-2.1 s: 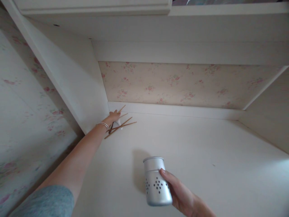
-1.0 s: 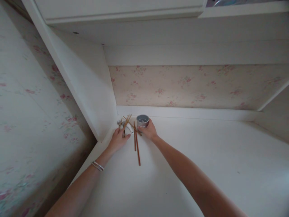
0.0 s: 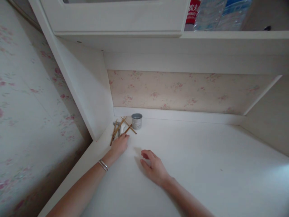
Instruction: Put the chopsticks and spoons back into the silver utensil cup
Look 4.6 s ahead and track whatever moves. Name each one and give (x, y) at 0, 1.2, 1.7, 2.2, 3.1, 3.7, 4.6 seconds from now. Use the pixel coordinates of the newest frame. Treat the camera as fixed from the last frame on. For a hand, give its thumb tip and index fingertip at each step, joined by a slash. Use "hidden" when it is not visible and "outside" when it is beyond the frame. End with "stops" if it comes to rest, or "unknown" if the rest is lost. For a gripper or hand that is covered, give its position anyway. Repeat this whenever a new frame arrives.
dark wooden chopstick: (126, 131) (123, 137) stops
left hand: (123, 141)/(129, 138) (162, 162)/(163, 167) stops
right hand: (143, 161)/(141, 154) (154, 172)/(154, 179) (154, 172)/(153, 178) (154, 172)/(152, 177) (154, 172)/(149, 173) stops

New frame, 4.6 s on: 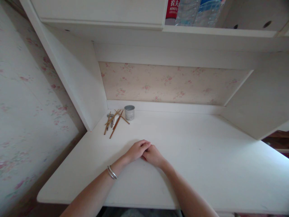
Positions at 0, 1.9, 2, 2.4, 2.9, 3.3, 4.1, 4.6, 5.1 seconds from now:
silver perforated utensil cup: (130, 112) (130, 112) (130, 112) (130, 112) (130, 112) (130, 112) (130, 112) (130, 113) (137, 116)
dark wooden chopstick: (116, 124) hidden (115, 127) (122, 127) (122, 132) (122, 131) (119, 135) stops
light wooden chopstick: (122, 117) hidden (123, 118) (123, 132) (118, 148) (118, 144) (110, 156) stops
white ceramic soup spoon: hidden hidden hidden hidden hidden (105, 165) (101, 175) (104, 173) (104, 173)
small round-bowled metal spoon: (108, 118) (108, 118) (108, 118) (111, 121) (108, 128) stops
right hand: (143, 152)/(138, 153) (139, 153)/(137, 155) (139, 153)/(137, 156) (139, 153)/(137, 156) (138, 153)/(137, 156) (138, 153)/(136, 156) (137, 150)/(136, 152) (130, 117)/(132, 111) (140, 117)/(139, 116)

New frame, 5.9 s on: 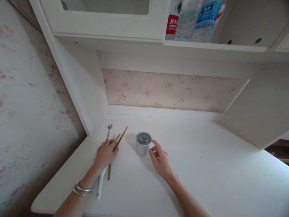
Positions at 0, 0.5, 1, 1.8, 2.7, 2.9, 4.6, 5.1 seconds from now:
silver perforated utensil cup: (143, 143) (143, 143) (143, 143) (143, 143) (143, 143) (143, 143) (152, 145) (155, 145)
dark wooden chopstick: (119, 141) (119, 141) (118, 148) (121, 147) (143, 123) (144, 127) (155, 132) (155, 132)
dark wooden chopstick: (120, 139) (120, 139) (120, 139) (120, 139) (120, 139) hidden (129, 143) (125, 123)
left hand: (116, 147)/(117, 143) (118, 146)/(116, 148) (122, 145)/(118, 146) (122, 140)/(122, 144) (146, 123)/(145, 124) (146, 127)/(146, 129) (157, 153)/(153, 142) (156, 153)/(154, 143)
right hand: (151, 150)/(151, 142) (154, 149)/(154, 144) (154, 149)/(154, 145) (152, 150)/(151, 148) (153, 150)/(151, 147) (153, 151)/(151, 148) (125, 139)/(128, 136) (126, 127)/(127, 116)

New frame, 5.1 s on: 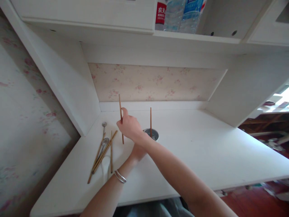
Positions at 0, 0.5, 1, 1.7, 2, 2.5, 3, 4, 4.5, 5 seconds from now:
dark wooden chopstick: (121, 119) (160, 113) (151, 125) (153, 125) (153, 125) (153, 125) (153, 125) hidden hidden hidden
light wooden chopstick: (112, 152) (112, 152) (112, 152) (112, 152) (112, 152) (117, 146) (145, 108) (151, 124) hidden hidden
left hand: (153, 143)/(150, 134) (156, 146)/(150, 132) (156, 147)/(149, 131) (150, 148)/(148, 133) (117, 140)/(113, 144) (117, 137)/(114, 140) (143, 106)/(142, 108) (155, 134)/(149, 124) (159, 144)/(150, 129) unknown
right hand: (123, 122)/(123, 112) (160, 110)/(156, 114) (151, 127)/(150, 133) (149, 145)/(151, 131) (149, 144)/(151, 131) (149, 145)/(152, 131) (149, 146)/(152, 132) (150, 146)/(152, 131) (143, 136)/(141, 132) (108, 142)/(111, 140)

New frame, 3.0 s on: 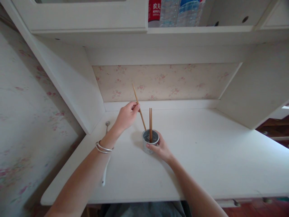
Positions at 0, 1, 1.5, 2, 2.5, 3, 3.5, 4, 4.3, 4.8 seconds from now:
silver perforated utensil cup: (151, 141) (151, 141) (150, 141) (152, 141) (154, 141) (155, 141) (156, 136) (152, 141) stops
light wooden chopstick: (139, 108) (149, 124) hidden hidden hidden hidden hidden hidden hidden hidden
light wooden chopstick: (106, 148) (106, 148) (106, 148) (106, 148) (112, 144) (116, 144) (120, 121) (160, 113) (157, 123) (155, 126)
light wooden chopstick: (107, 150) (107, 150) (107, 150) (107, 150) (113, 146) (115, 143) stops
left hand: (139, 106)/(140, 108) (152, 134)/(148, 124) (156, 144)/(149, 129) unknown
right hand: (147, 145)/(151, 131) (148, 146)/(150, 131) (138, 135)/(137, 132) (108, 140)/(112, 139) (116, 135)/(120, 133) (120, 133)/(122, 134) (123, 113)/(122, 117) (161, 103)/(159, 106) (157, 118)/(155, 123) (155, 129)/(153, 126)

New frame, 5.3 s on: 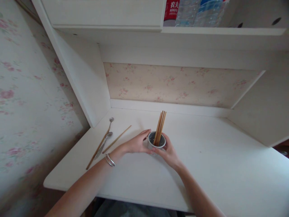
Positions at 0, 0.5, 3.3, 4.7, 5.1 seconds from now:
light wooden chopstick: (98, 149) hidden (98, 148) (153, 110) (171, 123)
left hand: (152, 151)/(154, 131) (126, 131)/(124, 131) (164, 153)/(160, 135) stops
right hand: (154, 148)/(160, 133) (153, 148)/(159, 133) (96, 145)/(100, 144) (152, 111)/(150, 110) (171, 122)/(168, 124)

